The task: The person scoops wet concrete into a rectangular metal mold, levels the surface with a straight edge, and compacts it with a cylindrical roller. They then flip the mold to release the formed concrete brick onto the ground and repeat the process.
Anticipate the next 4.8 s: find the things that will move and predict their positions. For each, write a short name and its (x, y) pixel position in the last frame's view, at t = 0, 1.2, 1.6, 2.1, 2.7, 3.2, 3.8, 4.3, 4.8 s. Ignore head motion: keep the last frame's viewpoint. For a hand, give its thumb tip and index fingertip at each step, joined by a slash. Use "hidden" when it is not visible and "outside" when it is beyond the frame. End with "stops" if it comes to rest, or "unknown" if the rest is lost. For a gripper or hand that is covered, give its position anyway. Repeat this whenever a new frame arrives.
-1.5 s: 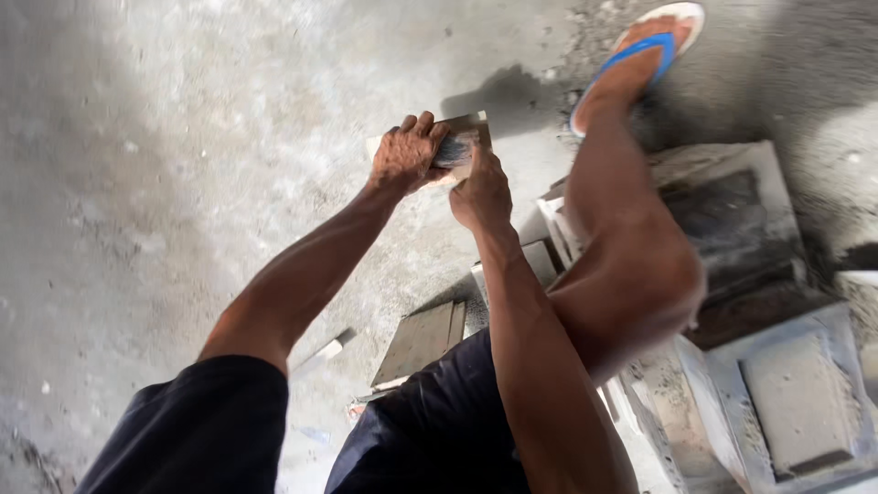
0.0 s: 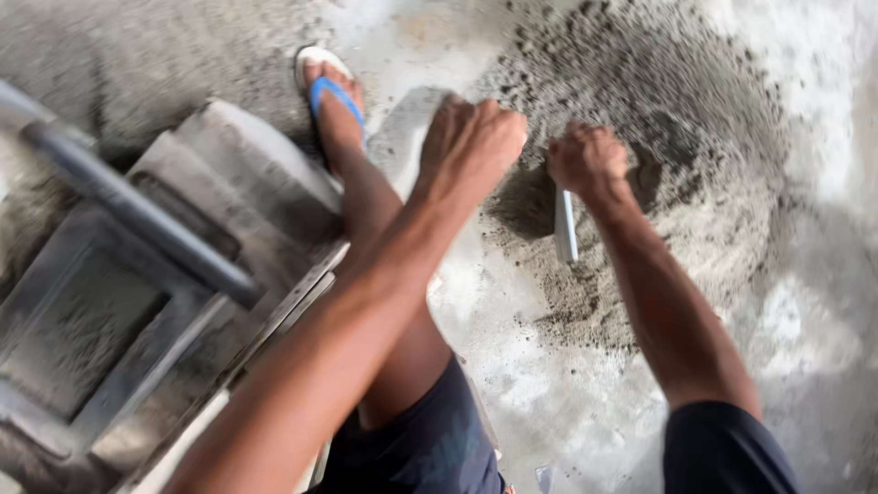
flat metal scraper: (565, 220) (604, 240) (427, 146) (48, 364) outside (27, 327) outside outside outside
left hand: (506, 134)/(497, 154) (593, 173)/(577, 154) (173, 189)/(159, 151) outside outside outside outside outside outside
right hand: (554, 148)/(577, 144) (597, 244)/(610, 258) (437, 184)/(461, 179) (83, 365)/(115, 353) outside (46, 308)/(25, 185) (16, 268)/(19, 235) (44, 317)/(59, 275) outside

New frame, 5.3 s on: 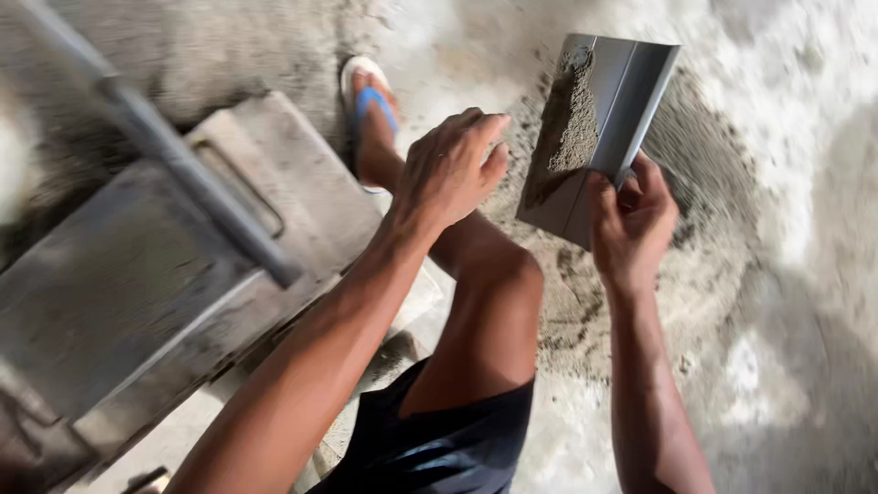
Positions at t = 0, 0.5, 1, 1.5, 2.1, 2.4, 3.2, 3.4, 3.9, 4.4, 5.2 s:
flat metal scraper: (597, 137) (563, 220) (544, 196) stops
dark rectangular press plate with grip: outside outside outside outside (89, 294) (96, 293) (73, 326) (62, 302) (81, 324) (64, 308) (75, 318)
gray metal pipe: (195, 181) (195, 181) (195, 181) (195, 181) (211, 185) (213, 183) (155, 275) (157, 313) (191, 289) (207, 282) (197, 260)
left hand: (494, 147)/(496, 128) (495, 171)/(491, 157) outside outside (129, 309)/(71, 279) (137, 307)/(80, 277) (115, 319)/(50, 259) (92, 363)/outside (108, 366)/(12, 305) stops
right hand: (587, 176)/(607, 146) (553, 195)/(566, 161) outside (149, 275)/(144, 262) (213, 217)/(248, 212) (215, 216)/(246, 207) outside/(29, 338) outside/(5, 395) outside/(44, 350) outside/(55, 381) outside

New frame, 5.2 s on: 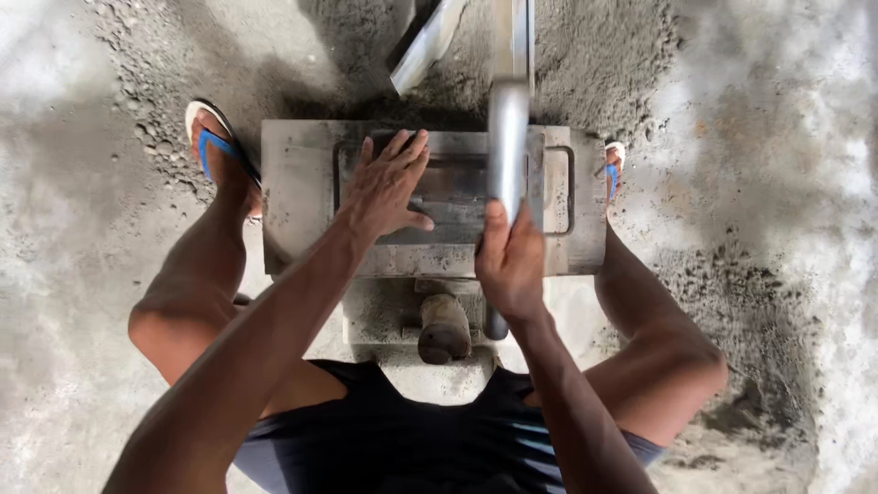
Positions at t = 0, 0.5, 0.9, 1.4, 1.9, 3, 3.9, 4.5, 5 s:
rectangular metal mold frame with handles: (453, 188) (453, 188) (453, 188) (453, 188) (453, 188) (453, 203) (464, 361) (449, 317) (444, 307)
dark rectangular press plate with grip: (453, 188) (447, 192) (452, 187) (455, 181) (457, 187) (453, 193) (466, 362) (454, 360) (454, 360)
gray metal pipe: (503, 206) (479, 229) (480, 221) (480, 226) (559, 235) (580, 197) stops
left hand: (432, 225)/(425, 153) (432, 224)/(426, 152) (435, 224)/(425, 151) (438, 224)/(423, 153) (406, 166)/(374, 128) (333, 188)/(339, 216) (355, 306)/(358, 332) (369, 297)/(363, 306) (403, 232)/(396, 224)
right hand: (499, 193)/(483, 213) (474, 186)/(459, 215) (469, 208)/(465, 225) (475, 200)/(463, 236) (564, 201)/(536, 240) (518, 118)/(523, 129) (573, 300)/(562, 313) (529, 300)/(533, 297) (448, 328)/(451, 287)

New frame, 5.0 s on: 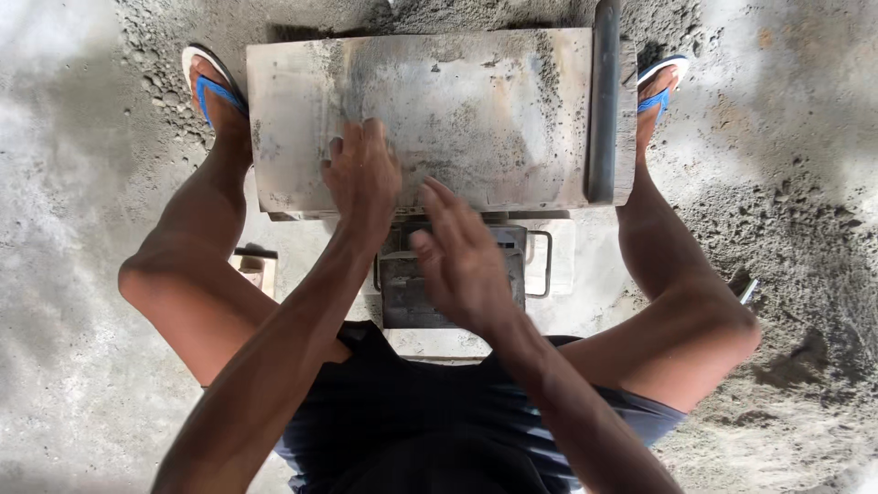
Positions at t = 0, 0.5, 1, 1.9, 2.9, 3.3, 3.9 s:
dark rectangular press plate with grip: (439, 291) (439, 291) (439, 291) (439, 291) (459, 299) (451, 295) (267, 129)
left hand: (386, 158)/(376, 147) (420, 148)/(415, 126) (445, 125)/(429, 88) (420, 143)/(414, 105) (474, 337)/(466, 285) (468, 326)/(458, 278) (290, 136)/(255, 134)
right hand: (417, 245)/(420, 198) (460, 140)/(468, 99) (463, 94)/(471, 78) (470, 146)/(484, 173) (537, 310)/(538, 262) (529, 303)/(527, 253) (274, 103)/(240, 66)

